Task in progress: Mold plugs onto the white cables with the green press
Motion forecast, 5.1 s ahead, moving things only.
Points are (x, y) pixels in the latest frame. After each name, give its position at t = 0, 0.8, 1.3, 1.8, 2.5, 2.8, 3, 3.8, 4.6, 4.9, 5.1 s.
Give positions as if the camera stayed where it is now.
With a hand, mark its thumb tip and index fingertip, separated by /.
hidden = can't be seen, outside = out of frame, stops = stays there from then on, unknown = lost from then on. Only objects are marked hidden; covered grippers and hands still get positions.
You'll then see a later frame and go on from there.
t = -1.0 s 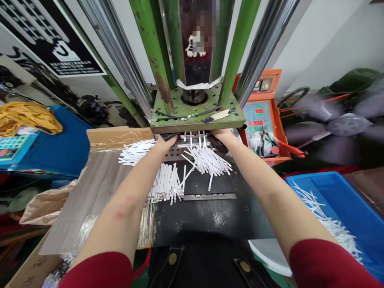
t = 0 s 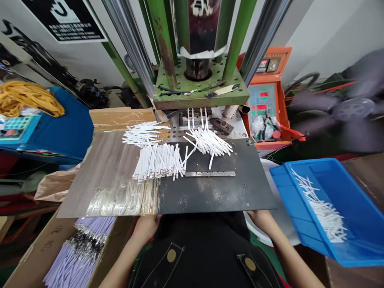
slotted metal mold bar: (210, 174) (210, 174) (205, 192) (200, 193) (205, 192) (203, 192) (204, 192) (203, 193) (203, 193) stops
set of white cables: hidden hidden hidden (179, 157) (205, 178) (208, 186) (210, 182) (209, 198) (207, 195) (206, 206) (207, 207)
left hand: (157, 217)/(161, 220) (163, 224)/(166, 229) (185, 190)/(188, 188) (167, 164)/(174, 163) (189, 193)/(192, 194) (193, 192)/(196, 190) (192, 193)/(193, 188) (194, 195)/(201, 194) (186, 192)/(192, 193) (185, 196)/(193, 198) (186, 198)/(193, 202)
right hand: (247, 209)/(241, 210) (243, 218)/(244, 223) (218, 187)/(221, 185) (183, 166)/(187, 163) (220, 185)/(218, 186) (210, 191)/(207, 191) (215, 185)/(214, 185) (213, 194)/(207, 199) (209, 197)/(205, 194) (211, 196)/(205, 200) (218, 192)/(207, 199)

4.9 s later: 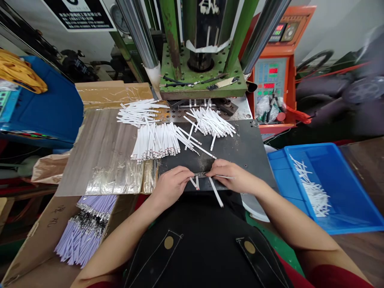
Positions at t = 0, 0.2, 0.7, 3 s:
slotted metal mold bar: (201, 174) (201, 174) (191, 173) (208, 172)
set of white cables: (200, 103) (200, 103) (200, 103) (235, 114)
set of white cables: (207, 184) (208, 184) (207, 197) (206, 189)
left hand: (186, 174)/(194, 177) (187, 176)/(194, 179) (187, 178)/(192, 181) (202, 163)/(207, 159)
right hand: (213, 174)/(205, 178) (220, 170)/(208, 177) (195, 179)/(197, 180) (233, 105)/(229, 112)

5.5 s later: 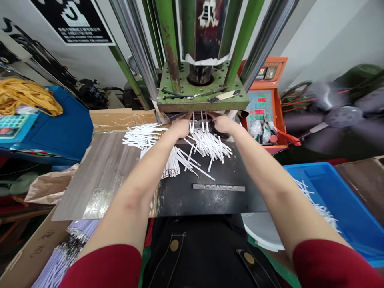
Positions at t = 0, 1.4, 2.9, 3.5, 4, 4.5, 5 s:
set of white cables: hidden hidden hidden hidden (233, 172) (221, 188) (213, 204)
right hand: (213, 122)/(205, 116) (211, 124)/(203, 114) (246, 207)/(249, 213) (214, 178)/(212, 176) (240, 186)/(236, 185) (229, 187)/(225, 187) (221, 192)/(218, 191)

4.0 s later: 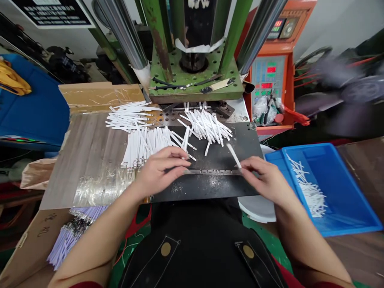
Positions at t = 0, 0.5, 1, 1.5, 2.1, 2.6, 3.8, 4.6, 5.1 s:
slotted metal mold bar: (213, 172) (217, 170) (210, 175) (206, 179) (200, 180) (201, 179) (201, 186) stops
set of white cables: (195, 107) (195, 107) (195, 107) (195, 107) (195, 107) (195, 107) (195, 107) (195, 107) (199, 100)
set of white cables: (233, 155) (219, 172) (210, 189) (212, 197) (214, 198) (210, 198) (207, 207) stops
left hand: (186, 167)/(192, 163) (209, 170)/(212, 173) (197, 178)/(201, 180) (195, 183)/(198, 186) (186, 149)/(188, 152) (186, 179)/(186, 177) (183, 176)/(193, 163) (174, 126)/(180, 106) unknown
right hand: (240, 169)/(235, 169) (228, 171)/(223, 171) (218, 176)/(215, 175) (209, 162)/(204, 164) (219, 182)/(213, 183) (219, 180)/(215, 174) (197, 171)/(192, 161) (218, 92)/(211, 83) (213, 90)/(208, 91)

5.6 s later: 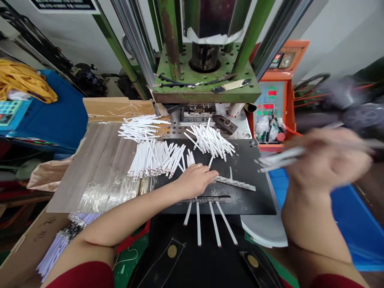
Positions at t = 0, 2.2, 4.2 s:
slotted metal mold bar: (205, 198) (199, 111) hidden
set of white cables: (208, 222) (199, 121) (199, 124)
left hand: (212, 180)/(216, 176) (188, 119)/(197, 106) (166, 220)/(169, 223)

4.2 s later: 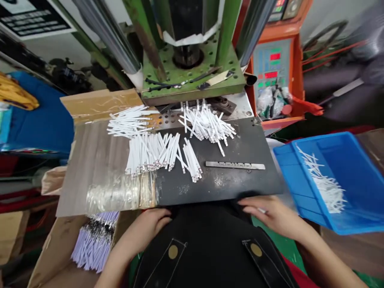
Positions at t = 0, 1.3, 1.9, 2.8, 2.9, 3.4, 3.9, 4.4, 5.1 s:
slotted metal mold bar: (235, 166) (235, 166) (209, 184) (208, 186) (208, 184) (204, 186) stops
set of white cables: hidden (193, 163) (216, 185) (211, 206) (210, 207) stops
left hand: (171, 210)/(175, 212) (199, 174)/(200, 168) (197, 192)/(200, 195) (193, 189)/(200, 182) (200, 186)/(208, 175) (186, 195)/(189, 197) (184, 194)/(191, 192) (178, 142)/(182, 141) (185, 118)/(182, 121)
right hand: (247, 199)/(240, 197) (197, 170)/(204, 172) (216, 190)/(215, 191) (218, 189)/(216, 190) (213, 187)/(210, 187) (225, 193)/(216, 195) (227, 186)/(218, 188) (202, 124)/(198, 126) (219, 138)/(208, 137)

